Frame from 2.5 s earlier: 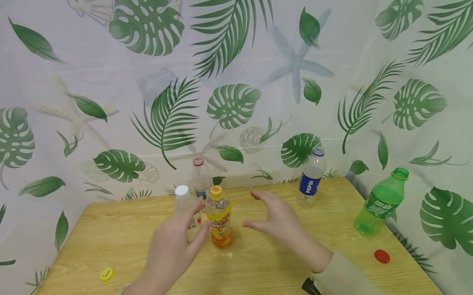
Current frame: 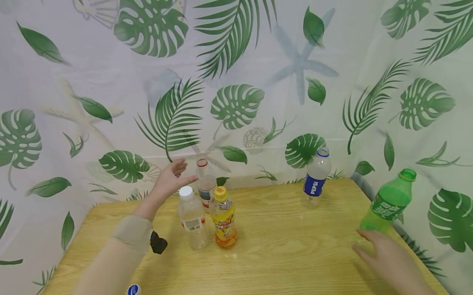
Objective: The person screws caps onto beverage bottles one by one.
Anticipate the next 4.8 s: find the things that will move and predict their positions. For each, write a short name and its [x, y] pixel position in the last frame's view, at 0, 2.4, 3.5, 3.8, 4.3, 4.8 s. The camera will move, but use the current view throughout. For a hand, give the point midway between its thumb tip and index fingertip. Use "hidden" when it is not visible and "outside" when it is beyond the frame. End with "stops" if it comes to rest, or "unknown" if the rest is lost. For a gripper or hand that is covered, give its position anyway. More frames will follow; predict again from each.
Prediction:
clear bottle with red label: [207, 187] [206, 186] [202, 185] [196, 180] [189, 168] [188, 156]
left hand: [202, 166] [217, 177] [213, 177] [208, 173] [201, 163] [201, 152]
right hand: [352, 230] [381, 257] stops

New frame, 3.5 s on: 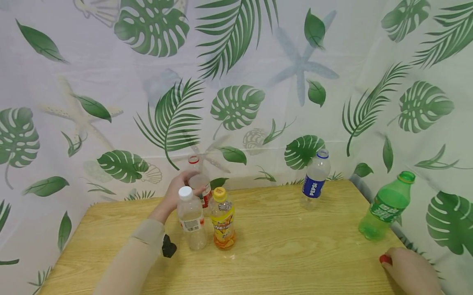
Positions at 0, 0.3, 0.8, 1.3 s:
clear bottle with red label: [201, 185] [196, 179] [189, 167] [187, 156]
left hand: [213, 177] [207, 173] [201, 163] [201, 152]

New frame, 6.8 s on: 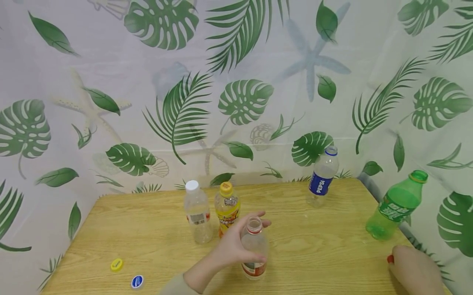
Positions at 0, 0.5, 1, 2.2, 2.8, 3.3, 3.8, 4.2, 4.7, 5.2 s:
red bottle cap: hidden hidden [389, 258] [341, 222] [316, 212] [293, 209] [277, 208] [266, 213] [257, 219] [254, 223]

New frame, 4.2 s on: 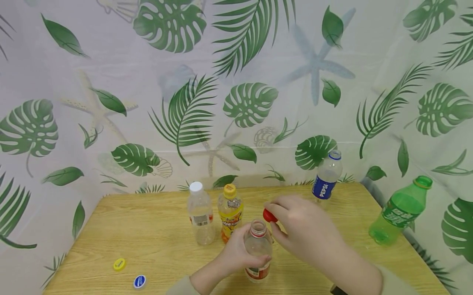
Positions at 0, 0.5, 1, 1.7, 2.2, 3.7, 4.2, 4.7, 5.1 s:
red bottle cap: [270, 216] [261, 221] [257, 225] stops
right hand: [273, 211] [264, 216] [260, 221] stops

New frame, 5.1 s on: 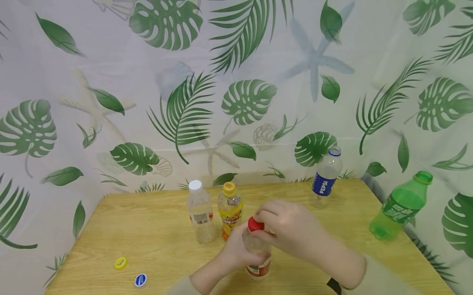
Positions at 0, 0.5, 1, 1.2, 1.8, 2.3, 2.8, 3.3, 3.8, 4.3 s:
right hand: [260, 222] [261, 222] [260, 223] [259, 223] [260, 223] [262, 218] [265, 230] [266, 234] stops

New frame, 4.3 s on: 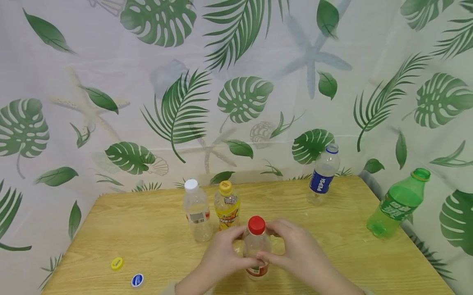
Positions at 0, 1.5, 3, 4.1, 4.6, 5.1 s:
clear bottle with red label: [256, 249] [261, 229] [256, 211] stops
red bottle cap: [256, 225] [264, 201] [257, 185] stops
left hand: [267, 237] [261, 221] [258, 218] [256, 220] [256, 219] [249, 230]
right hand: [263, 235] [269, 212] [264, 195] [261, 194] [262, 191] [266, 192]

